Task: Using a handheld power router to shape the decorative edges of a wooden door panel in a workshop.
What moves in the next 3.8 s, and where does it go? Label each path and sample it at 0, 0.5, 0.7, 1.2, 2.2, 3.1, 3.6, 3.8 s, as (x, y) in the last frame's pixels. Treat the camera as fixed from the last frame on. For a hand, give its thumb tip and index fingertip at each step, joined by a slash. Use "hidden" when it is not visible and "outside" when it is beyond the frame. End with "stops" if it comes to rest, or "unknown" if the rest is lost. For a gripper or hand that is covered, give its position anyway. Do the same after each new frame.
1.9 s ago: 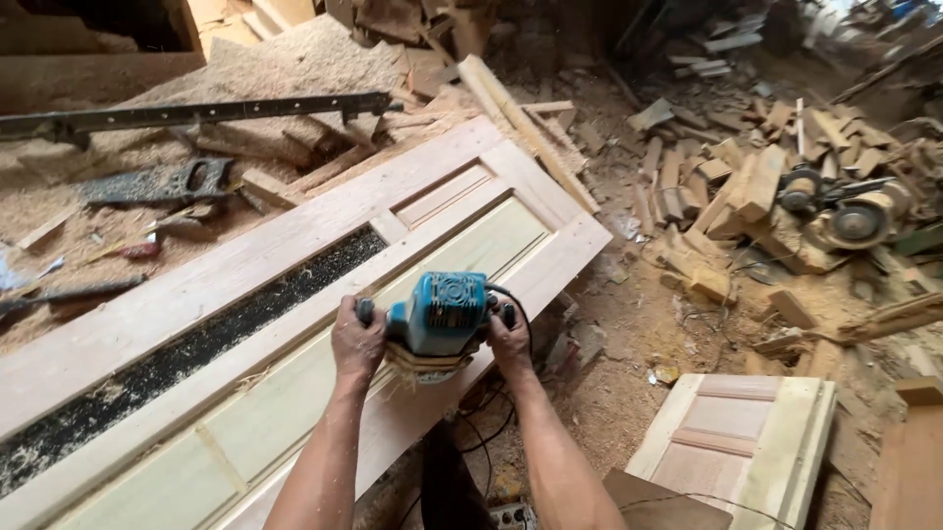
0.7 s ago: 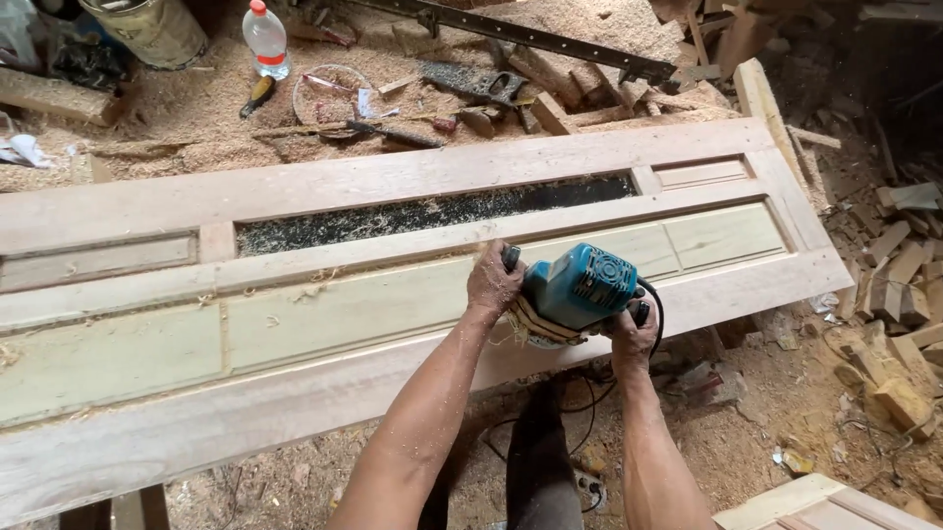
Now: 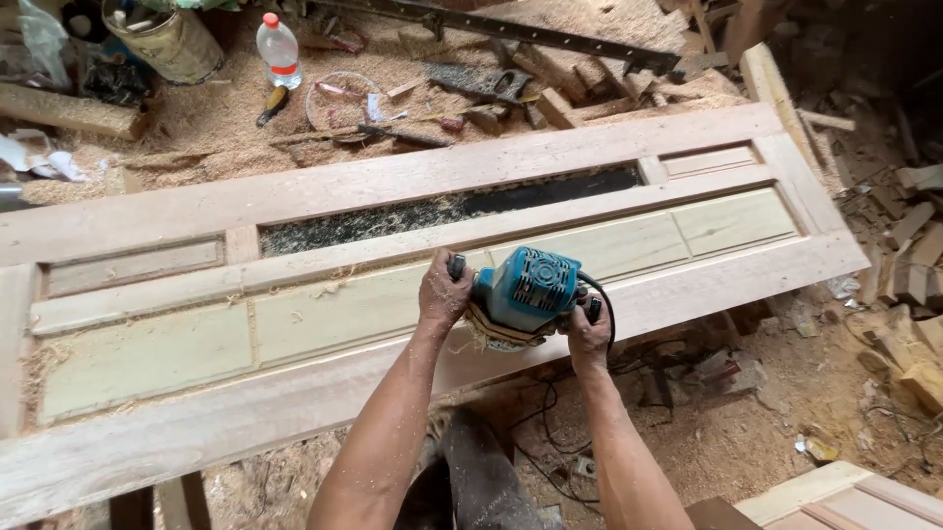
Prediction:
teal handheld power router: (523, 296) (495, 306) (483, 311) (436, 329) (337, 352) (250, 372) (197, 388) (170, 393)
left hand: (467, 271)/(461, 266) (433, 280)/(423, 274) (417, 286)/(407, 280) (369, 301)/(362, 297) (254, 329)/(249, 326) (155, 356)/(152, 352) (94, 374)/(95, 371) (71, 383)/(71, 379)
right hand: (573, 306)/(573, 306) (542, 313)/(545, 315) (534, 321)/(540, 314) (492, 338)/(493, 328) (403, 353)/(405, 341) (324, 366)/(328, 356) (282, 373)/(282, 367) (258, 378)/(256, 371)

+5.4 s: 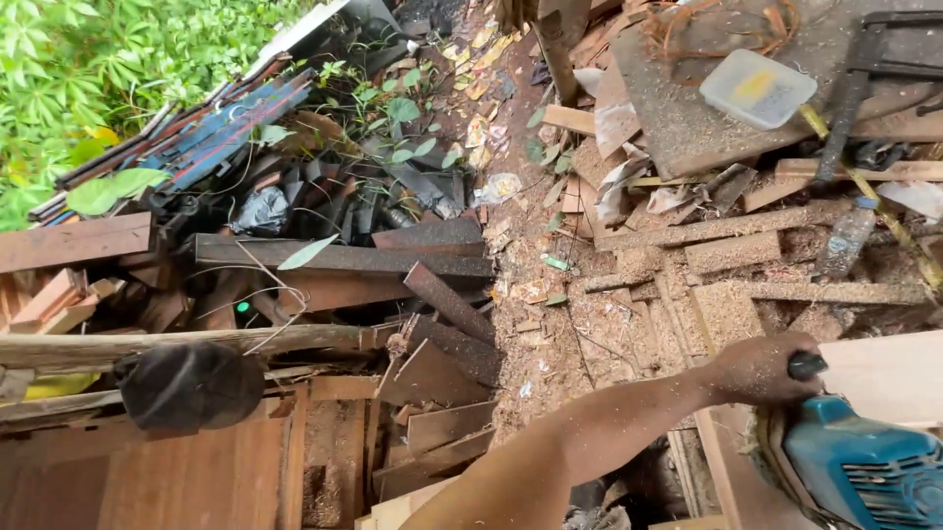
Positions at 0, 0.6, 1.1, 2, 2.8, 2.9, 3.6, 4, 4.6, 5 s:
teal handheld power router: (855, 464) (782, 428) (854, 426) (920, 412) outside outside outside outside outside outside
left hand: (824, 388)/(812, 376) (754, 364)/(751, 351) (821, 346)/(814, 338) (884, 331)/(873, 325) outside outside outside outside outside outside
right hand: (874, 426)/(895, 410) (862, 504)/(889, 512) outside outside outside outside outside outside outside outside

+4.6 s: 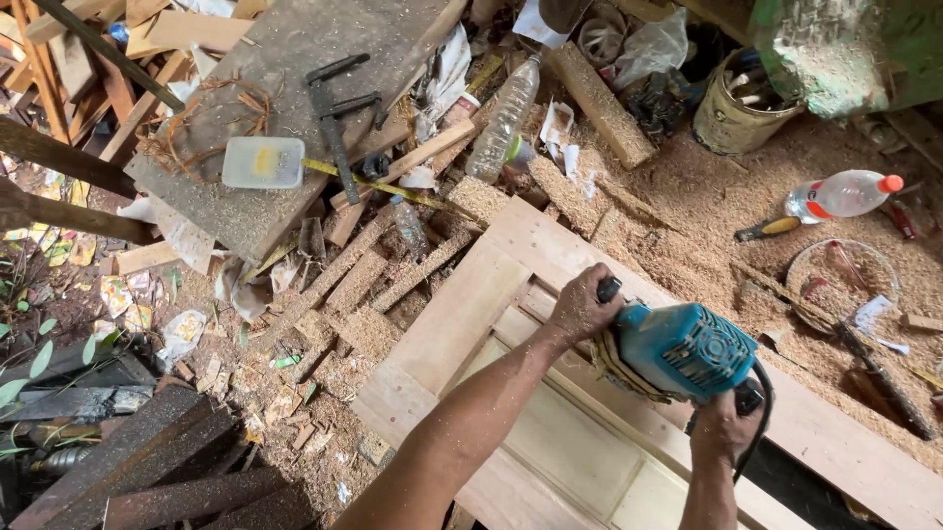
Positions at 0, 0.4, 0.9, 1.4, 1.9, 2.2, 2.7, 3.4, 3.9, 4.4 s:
teal handheld power router: (678, 353) (610, 306) (562, 268) (532, 295) (568, 318) (637, 371) (686, 406) (627, 359) (578, 323) (534, 295)
left hand: (618, 294)/(608, 291) (557, 259)/(550, 253) (507, 230)/(503, 225) (484, 252)/(477, 241) (522, 281)/(517, 276) (590, 320)/(583, 314) (632, 346)/(622, 338) (576, 309)/(568, 304) (525, 279)/(520, 276) (489, 261)/(484, 255)
right hand: (718, 387)/(735, 371) (661, 338)/(669, 327) (611, 285)/(612, 283) (591, 317)/(597, 311) (625, 349)/(632, 344) (692, 408)/(700, 404) (739, 448)/(751, 444) (681, 393)/(687, 390) (630, 349)/(637, 347) (590, 317)/(597, 313)

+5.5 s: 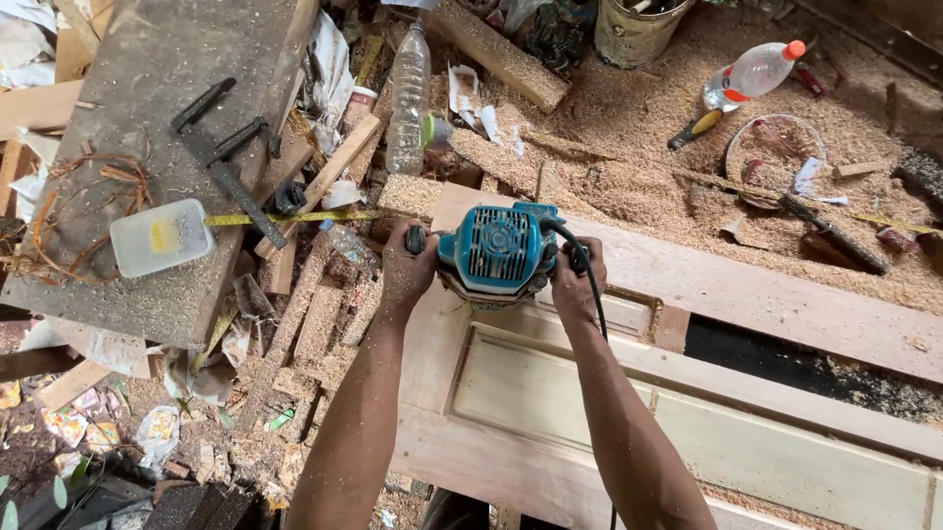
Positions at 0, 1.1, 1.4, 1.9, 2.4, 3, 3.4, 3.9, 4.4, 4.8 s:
teal handheld power router: (495, 252) (529, 248) (551, 256) (594, 268) (632, 277) (693, 297) (637, 274) (510, 249) (495, 245) (592, 274)
left hand: (434, 236)/(429, 235) (464, 256)/(460, 262) (483, 263)/(478, 269) (524, 271)/(518, 275) (559, 271)/(549, 274) (609, 283)/(597, 285) (566, 266)/(553, 267) (451, 244)/(447, 242) (443, 244)/(438, 243) (527, 259)/(519, 257)
right hand: (564, 251)/(569, 245) (590, 226)/(589, 219) (612, 236)/(612, 228) (650, 248)/(651, 244) (688, 265)/(690, 260) (744, 277)/(749, 276) (692, 267)/(692, 264) (575, 240)/(584, 230) (560, 238)/(567, 230) (654, 269)/(657, 260)

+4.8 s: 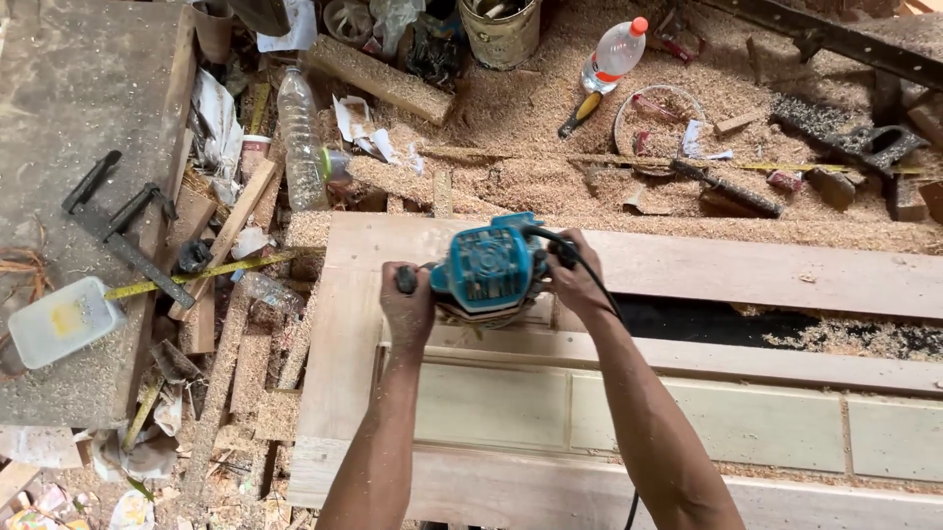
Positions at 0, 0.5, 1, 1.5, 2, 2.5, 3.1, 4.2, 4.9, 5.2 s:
teal handheld power router: (489, 272) (558, 276) (571, 275) (576, 309) (580, 315) (466, 299) (557, 446) (641, 287) (608, 274) (618, 290)
left hand: (425, 270)/(416, 270) (488, 268)/(480, 269) (499, 265)/(491, 267) (502, 292)/(492, 292) (507, 296)/(496, 293) (407, 283)/(401, 281) (480, 405)/(477, 406) (583, 261)/(574, 264) (542, 251)/(534, 252) (549, 265)/(536, 267)
right hand: (547, 256)/(548, 246) (617, 269)/(617, 262) (630, 270)/(631, 265) (632, 309)/(635, 303) (634, 316)/(635, 320) (532, 294)/(539, 287) (634, 441)/(645, 427) (705, 291)/(705, 289) (671, 278)/(672, 273) (670, 288)/(679, 287)

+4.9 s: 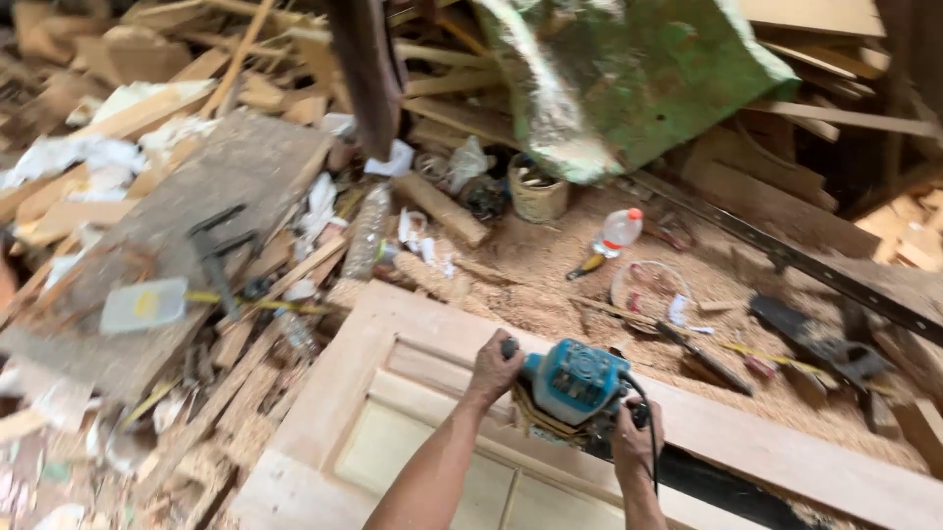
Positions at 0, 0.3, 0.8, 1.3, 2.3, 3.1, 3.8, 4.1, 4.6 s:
teal handheld power router: (570, 389) (576, 403) (569, 418) (629, 447) (737, 478) outside outside outside outside
left hand: (519, 353)/(512, 352) (521, 364)/(510, 364) (516, 383)/(503, 382) (574, 401)/(561, 394) (663, 434)/(657, 427) outside outside outside outside
right hand: (625, 408)/(628, 405) (622, 415)/(630, 415) (615, 423)/(622, 431) (682, 455)/(690, 464) (842, 523)/(836, 510) outside outside outside unknown

